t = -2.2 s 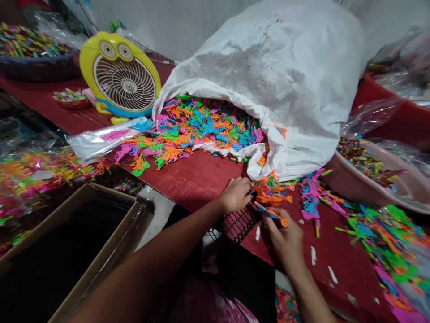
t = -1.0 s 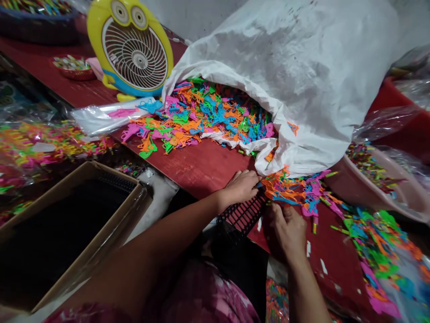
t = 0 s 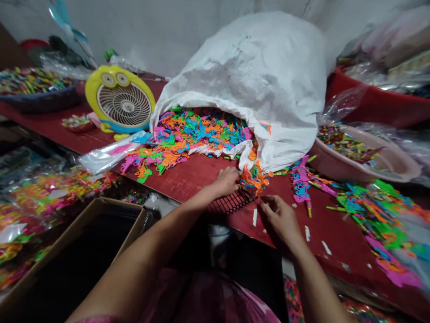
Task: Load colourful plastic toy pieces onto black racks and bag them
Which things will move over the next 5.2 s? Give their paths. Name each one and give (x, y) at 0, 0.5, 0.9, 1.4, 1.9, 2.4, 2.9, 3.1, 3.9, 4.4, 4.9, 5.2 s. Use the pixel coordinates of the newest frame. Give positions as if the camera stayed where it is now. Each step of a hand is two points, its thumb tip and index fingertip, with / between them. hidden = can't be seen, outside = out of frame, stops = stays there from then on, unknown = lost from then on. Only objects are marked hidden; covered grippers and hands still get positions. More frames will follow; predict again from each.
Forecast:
black plastic grid rack: (232, 199) (223, 198) (222, 200) (226, 200) (233, 204) (231, 203) (230, 199) (224, 198) (252, 208) (265, 210) (271, 214) (272, 214)
bunch of blue, pink and orange toy pieces: (302, 188) (302, 188) (302, 188) (302, 188) (302, 188) (302, 188) (302, 188) (302, 188) (301, 193) (302, 200) (297, 210) (293, 200)
left hand: (239, 185)/(240, 178) (253, 202)/(251, 199) (252, 199)/(243, 197) (250, 207)/(252, 200) (261, 191)/(257, 187) (264, 184)/(254, 185) (239, 166)/(240, 163) (226, 185)/(230, 182) (246, 192)/(247, 178) (250, 202)/(237, 191) (256, 218)/(247, 212) (257, 219)/(248, 212)
right hand: (263, 202)/(263, 198) (260, 199)/(255, 197) (259, 198)/(254, 198) (259, 202)/(257, 193) (246, 195)/(248, 197) (246, 192)/(246, 196) (245, 192)/(246, 196) (246, 190)/(247, 193) (306, 200)/(305, 197) (301, 208)/(302, 214) (300, 215)/(295, 211) (298, 209)/(298, 213)

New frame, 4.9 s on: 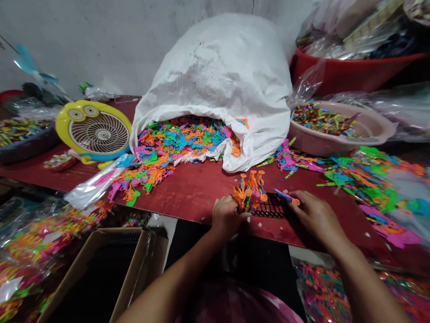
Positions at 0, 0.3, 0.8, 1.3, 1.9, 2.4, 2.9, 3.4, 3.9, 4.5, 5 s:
black plastic grid rack: (263, 206) (263, 206) (265, 206) (270, 206) (274, 204) (272, 205) (271, 206) (274, 205) (280, 201) (282, 202) (283, 201)
bunch of blue, pink and orange toy pieces: (286, 196) (280, 187) (297, 198) (284, 202) (276, 209) (271, 212) (267, 204) (259, 201) (258, 193) (273, 201) (270, 194)
left hand: (249, 214)/(239, 210) (250, 214)/(240, 210) (246, 212)/(236, 214) (247, 211)/(238, 214) (247, 211)/(238, 214) (248, 210)/(237, 215) (248, 211)/(238, 214) (252, 212)/(238, 187) (275, 208)/(264, 198) (263, 186)/(271, 192) (272, 188)/(274, 188)
right hand: (289, 201)/(285, 197) (286, 195)/(288, 199) (272, 207)/(271, 213) (264, 210)/(266, 223) (260, 216)/(260, 216) (260, 218)/(257, 216) (255, 214)/(267, 234) (257, 213)/(255, 216) (259, 211)/(253, 212) (263, 209)/(258, 207) (257, 205)/(252, 201)

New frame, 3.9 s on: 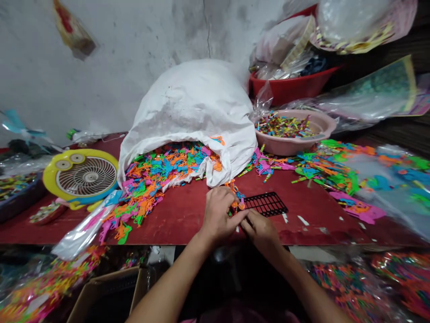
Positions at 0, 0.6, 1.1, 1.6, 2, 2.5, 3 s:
bunch of blue, pink and orange toy pieces: (238, 202) (247, 207) (244, 201) (238, 201) hidden hidden hidden
left hand: (250, 213)/(241, 206) (237, 195)/(246, 199) (244, 196)/(247, 195) (246, 203)/(245, 205) (244, 208)/(242, 207) (245, 202)/(247, 190) (225, 222)/(224, 219)
right hand: (243, 219)/(240, 221) (246, 216)/(242, 215) (242, 214)/(238, 210) unknown

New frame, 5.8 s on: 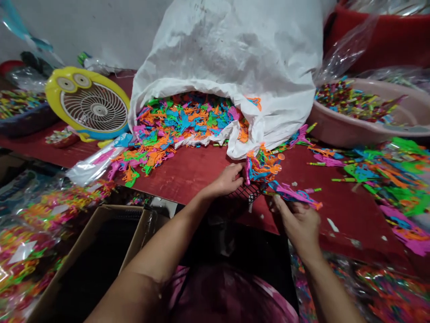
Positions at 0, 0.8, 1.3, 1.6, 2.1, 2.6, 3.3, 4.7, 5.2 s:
bunch of pink and blue toy pieces: (293, 194) (270, 185) (271, 183) (275, 186) (263, 184) (265, 185) (257, 182) (260, 178) (256, 178)
right hand: (274, 198)/(273, 211) (262, 195)/(268, 203) (262, 193)/(270, 206) (264, 194)/(274, 211) (261, 191)/(269, 204) (262, 192)/(269, 205) (261, 190)/(264, 193) (262, 187)/(266, 192) (261, 187)/(261, 189)

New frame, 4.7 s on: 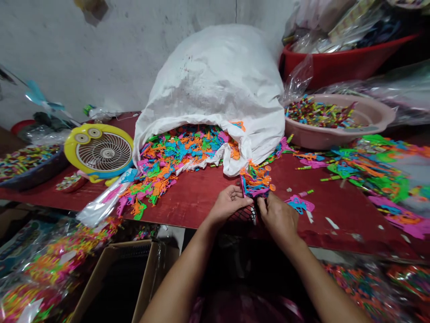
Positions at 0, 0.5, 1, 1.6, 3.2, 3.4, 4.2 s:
black plastic grid rack: (245, 211) (247, 209) (250, 206) (247, 206) (254, 212) (264, 213) (273, 199)
small bunch of blue and pink toy pieces: (300, 205) (300, 205) (300, 205) (300, 205) (294, 189) (295, 192) (295, 204)
left hand: (254, 200)/(246, 194) (255, 198)/(246, 194) (264, 187)/(261, 183) (261, 187)/(259, 183) (246, 193)/(239, 174) (247, 197)/(233, 175) (255, 214)/(250, 215)
right hand: (260, 198)/(265, 202) (259, 198)/(260, 200) (261, 204)/(261, 201) (257, 200)/(256, 203) (301, 198)/(302, 203) unknown

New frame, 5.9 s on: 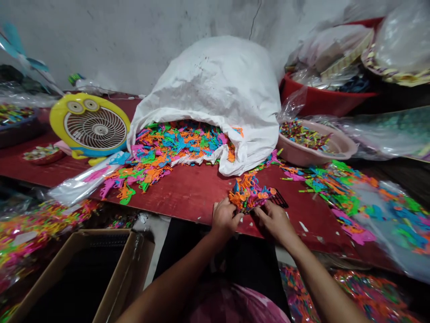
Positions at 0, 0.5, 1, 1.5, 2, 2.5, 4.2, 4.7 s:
black plastic grid rack: (263, 202) (264, 201) (265, 200) (262, 201) (258, 203) (256, 205) (234, 207) (233, 209)
left hand: (242, 215)/(239, 215) (242, 214)/(238, 217) (242, 213)/(237, 216) (242, 213)/(238, 214) (230, 207)/(227, 210) (224, 198)/(226, 194) (229, 197)/(229, 195) (229, 195)/(231, 191)
right hand: (255, 206)/(258, 213) (256, 211)/(253, 210) (261, 202)/(263, 206) (259, 203)/(260, 208) (263, 213)/(261, 209) (244, 208)/(243, 204) (306, 186)/(315, 191) unknown

